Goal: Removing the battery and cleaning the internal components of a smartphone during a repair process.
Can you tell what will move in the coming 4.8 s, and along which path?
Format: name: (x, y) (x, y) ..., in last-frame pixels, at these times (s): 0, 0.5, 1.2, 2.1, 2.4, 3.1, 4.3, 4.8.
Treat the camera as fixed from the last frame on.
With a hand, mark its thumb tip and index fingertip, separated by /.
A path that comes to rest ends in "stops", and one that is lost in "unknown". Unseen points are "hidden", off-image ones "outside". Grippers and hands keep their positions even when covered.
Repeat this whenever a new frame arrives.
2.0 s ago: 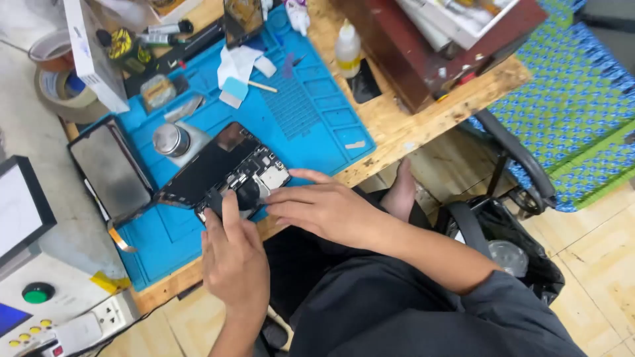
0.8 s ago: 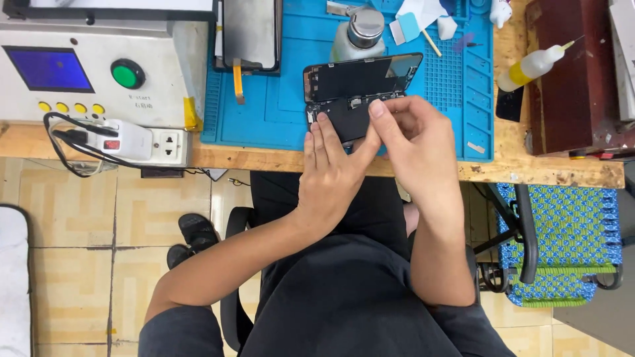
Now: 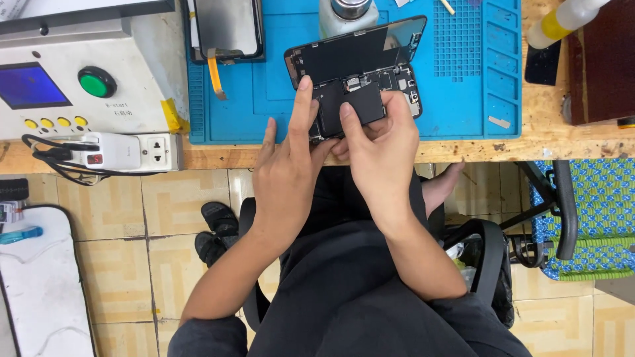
black L-shaped phone battery: (346, 106) (350, 109) (353, 109) (353, 108) (354, 106) (352, 102) (317, 107) (330, 106)
opened smartphone with raised screen: (357, 82) (357, 81) (359, 80) (360, 78) (361, 77) (385, 78) (375, 82) (375, 81)
left hand: (337, 137)/(306, 91) (332, 138)/(311, 113) (338, 141)/(312, 116) (340, 141)/(315, 113) (346, 143)/(322, 108) (351, 117)/(344, 102) (329, 124)/(326, 144) (334, 117)/(315, 87)
right hand: (343, 104)/(360, 107) (348, 106)/(364, 113) (357, 107)/(364, 106) (358, 108)/(367, 106) (367, 111)/(365, 108) (374, 135)/(374, 107) (393, 153)/(375, 110) (392, 151)/(375, 111)

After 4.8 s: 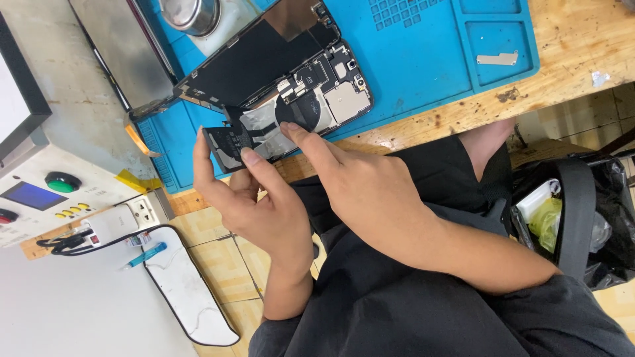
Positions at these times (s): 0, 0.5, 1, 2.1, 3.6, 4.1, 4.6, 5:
black L-shaped phone battery: (229, 146) (224, 149) (213, 155) (247, 139) (253, 136) (255, 138) (258, 138) (257, 133)
opened smartphone with raised screen: (283, 87) (282, 91) (281, 90) (270, 91) (256, 101) (257, 101) (259, 100) (252, 99)
left hand: (242, 155)/(199, 136) (228, 156)/(191, 138) (214, 163)/(183, 141) (263, 150)/(234, 137) (268, 168)/(237, 144) (269, 169)/(235, 148) (268, 170)/(233, 145) (267, 169)/(227, 150)
right hand: (342, 157)/(293, 126) (337, 158)/(294, 125) (342, 158)/(293, 126) (286, 176)/(271, 126) (244, 137)/(259, 127) (246, 139)/(261, 134) (250, 138)/(265, 129) (253, 134)/(275, 135)

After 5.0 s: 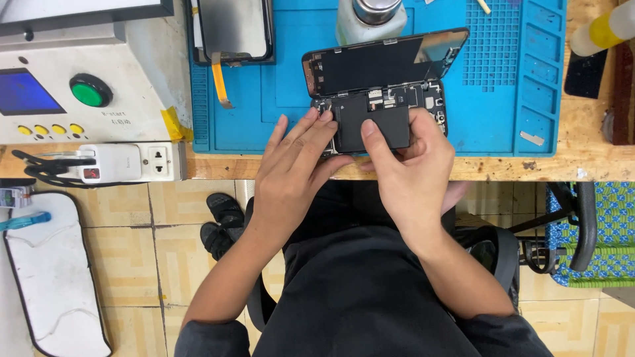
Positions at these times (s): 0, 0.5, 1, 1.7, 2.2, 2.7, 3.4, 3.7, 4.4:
black L-shaped phone battery: (369, 124) (366, 123) (367, 124) (367, 125) (367, 127) (368, 130) (370, 134) (371, 138) (375, 144)
right hand: (369, 123)/(383, 132) (369, 124)/(383, 121) (370, 126)/(384, 124) (368, 128)/(383, 124) (369, 132)/(386, 131) (370, 135)/(389, 135) (373, 141)/(389, 137) (374, 147)/(390, 138) (374, 150)/(378, 135)

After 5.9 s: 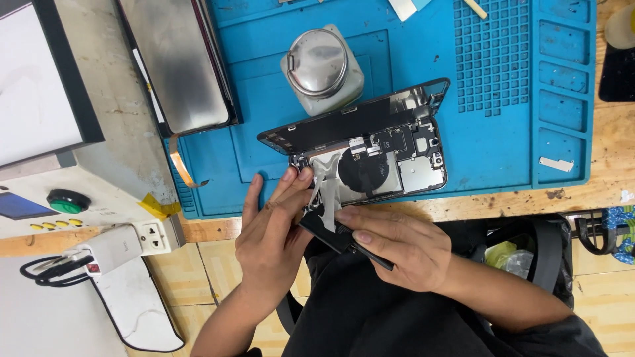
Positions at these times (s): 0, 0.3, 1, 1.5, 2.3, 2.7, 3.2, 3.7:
black L-shaped phone battery: (344, 239) (352, 219) (356, 237) (363, 241) (372, 251) (385, 265) (461, 306) outside
opened smartphone with raised screen: (362, 145) (360, 146) (352, 150) (353, 151) (351, 152) (353, 151) (350, 165) (352, 172)
white battery adhesive strip: (328, 198) (334, 185) (334, 185) (334, 185) (337, 202) (337, 213) (329, 210) (329, 210)
left hand: (319, 207)/(308, 195) (331, 213)/(311, 196) (325, 222)/(308, 202) (325, 222)/(308, 203) (325, 222)/(305, 202) (327, 220)/(305, 202) (327, 235)/(304, 218) outside/(318, 327)
right hand: (358, 233)/(353, 229) (345, 232)/(370, 180) (335, 236)/(333, 214) (340, 243)/(340, 221) (349, 255)/(351, 248) (362, 275)/(363, 268) (436, 320)/(446, 306) outside

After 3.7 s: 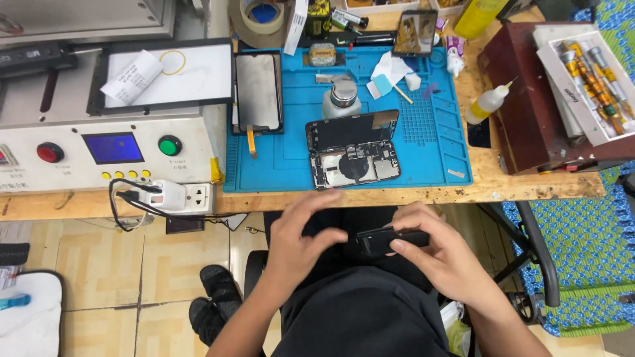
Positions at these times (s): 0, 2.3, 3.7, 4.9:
left hand: (351, 235)/(340, 198) (350, 255)/(341, 267) (331, 179)/(322, 158) (334, 172)/(320, 160)
right hand: (394, 244)/(385, 235) (518, 73)/(503, 103) (334, 168)/(337, 161) (336, 165)/(333, 163)

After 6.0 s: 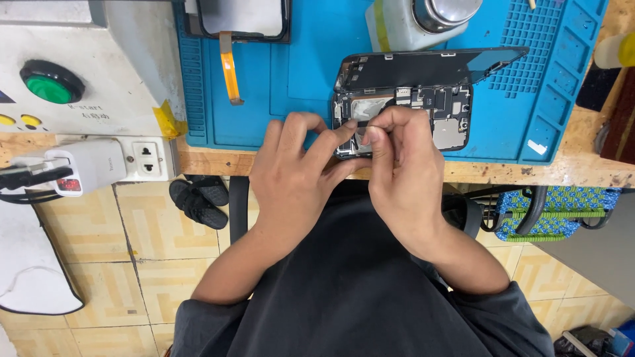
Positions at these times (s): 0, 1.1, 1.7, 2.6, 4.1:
opened smartphone with raised screen: (405, 101) (410, 104) (398, 110) (390, 99) (401, 98)
white battery adhesive strip: (365, 138) (450, 219) (376, 215) hidden hidden
left hand: (372, 160)/(347, 126) (378, 164)/(355, 123) (367, 230)/(368, 221) (355, 167)/(352, 167) (347, 150)/(350, 154)
right hand: (374, 129)/(378, 129) (461, 215)/(471, 216) (373, 222)/(377, 213) (369, 106)/(372, 109) (376, 110)/(373, 114)

